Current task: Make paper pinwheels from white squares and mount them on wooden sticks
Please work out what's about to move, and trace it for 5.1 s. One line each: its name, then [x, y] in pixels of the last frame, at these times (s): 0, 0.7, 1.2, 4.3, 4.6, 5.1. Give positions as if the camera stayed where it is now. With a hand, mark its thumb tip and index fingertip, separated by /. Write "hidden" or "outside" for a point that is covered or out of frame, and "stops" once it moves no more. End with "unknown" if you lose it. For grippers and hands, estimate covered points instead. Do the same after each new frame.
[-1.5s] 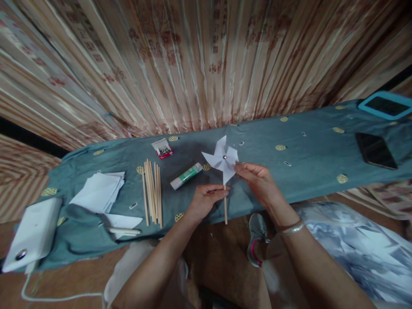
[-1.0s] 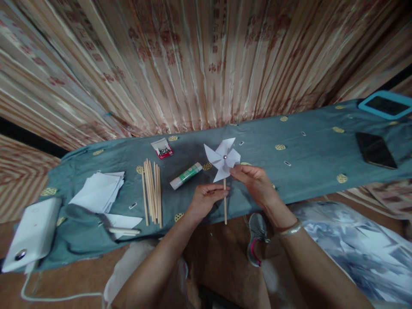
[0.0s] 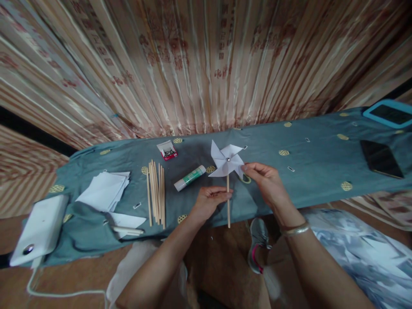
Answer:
white paper pinwheel on wooden stick: [228, 168] [226, 167] [229, 167] [303, 129] stops
left hand: [236, 196]/[232, 191] [235, 194]/[232, 190] [237, 194]/[235, 190] [230, 200]/[230, 195] [228, 203]/[230, 202] unknown
right hand: [241, 168]/[242, 170] [235, 173]/[237, 177] [232, 176]/[237, 185] [307, 137]/[323, 141] [258, 159]/[257, 158] [204, 196]/[208, 204]

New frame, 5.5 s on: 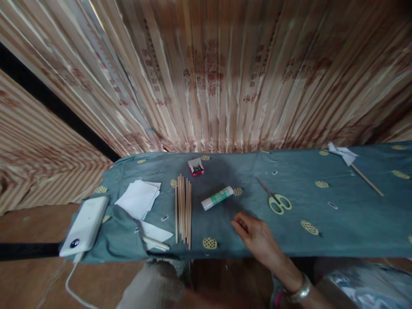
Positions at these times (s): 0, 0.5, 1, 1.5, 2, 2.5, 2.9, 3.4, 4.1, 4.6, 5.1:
white paper square: hidden hidden hidden [135, 195] [133, 196] [132, 198] [136, 198] [135, 196] [140, 199] [138, 198] [144, 194]

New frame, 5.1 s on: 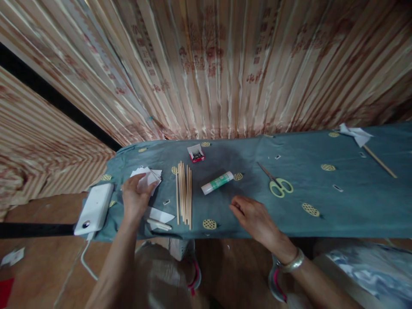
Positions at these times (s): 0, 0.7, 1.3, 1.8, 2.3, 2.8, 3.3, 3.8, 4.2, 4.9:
white paper square: [145, 180] [139, 180] [139, 180] [143, 173] [248, 202] [252, 203] [253, 201] [251, 198] stops
left hand: [155, 181]/[148, 175] [148, 182]/[150, 181] [146, 183]/[144, 185] [133, 178]/[128, 179] [231, 194]/[225, 196] [241, 199]/[232, 190] [244, 214]/[248, 201] [239, 202]/[241, 192] [260, 236]/[261, 213] [260, 237]/[258, 213]
right hand: [232, 205]/[234, 211] [232, 204]/[234, 211] [232, 204]/[234, 211] [233, 205]/[233, 211] [268, 197]/[263, 189] [268, 224]/[256, 214] [265, 215]/[260, 215] [262, 200]/[260, 201] [261, 199]/[260, 200] [259, 200]/[259, 196]

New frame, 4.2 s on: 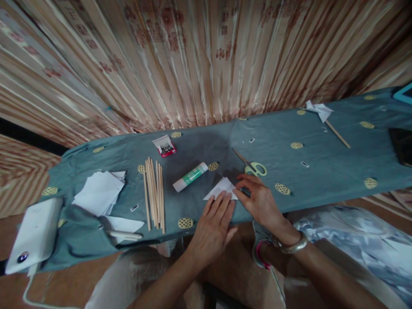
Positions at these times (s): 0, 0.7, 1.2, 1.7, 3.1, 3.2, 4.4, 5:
white paper square: [223, 189] [224, 189] [226, 191] [225, 192] [235, 206] [234, 206] [229, 196] [229, 196]
left hand: [236, 226]/[236, 204] [236, 227]/[234, 203] [215, 226]/[216, 205] [213, 213]/[213, 193] [226, 219]/[231, 216] [226, 221]/[231, 217] [239, 232]/[238, 206] unknown
right hand: [236, 189]/[235, 189] [233, 190]/[234, 186] [250, 197]/[245, 187] [238, 196]/[238, 193] [249, 212]/[240, 209] [249, 212]/[241, 212] [244, 197]/[249, 203] [243, 195]/[246, 201]

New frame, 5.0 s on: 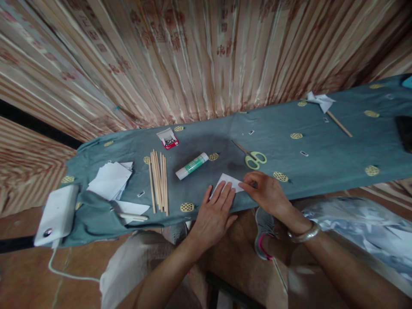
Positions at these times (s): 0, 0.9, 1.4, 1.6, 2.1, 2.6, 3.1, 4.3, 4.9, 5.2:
white paper square: [228, 184] [229, 186] [228, 186] [228, 185] [229, 184] [230, 183] [229, 184] [219, 177] [219, 179] [220, 182]
right hand: [241, 182]/[245, 187] [247, 186]/[250, 188] [256, 186]/[252, 187] [260, 182]/[250, 180] [235, 188]/[239, 174] [242, 186]/[242, 175] [254, 180]/[243, 177] [234, 181]/[229, 181] [250, 171]/[240, 169] [255, 167]/[255, 161]

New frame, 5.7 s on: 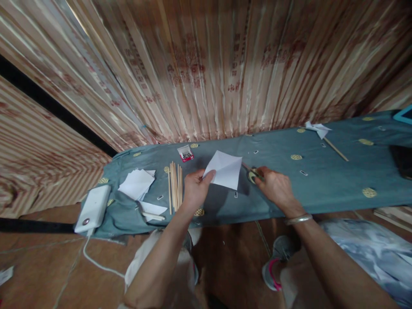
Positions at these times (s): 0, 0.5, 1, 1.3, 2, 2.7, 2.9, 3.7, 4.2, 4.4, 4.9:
green-handled scissors: [251, 173] [248, 179] [250, 190] [247, 193] [245, 193] stops
left hand: [215, 172]/[214, 182] [217, 169]/[216, 178] [215, 167]/[214, 176] [213, 165]/[213, 172] [215, 166]/[215, 173] [215, 166]/[215, 173] [214, 167]/[214, 174] [215, 167]/[215, 175] [217, 169]/[216, 176] stops
right hand: [257, 177]/[257, 174] [250, 182]/[248, 183] [252, 189]/[247, 190] [251, 196]/[242, 197] [247, 199]/[241, 196] [246, 200]/[240, 196] stops

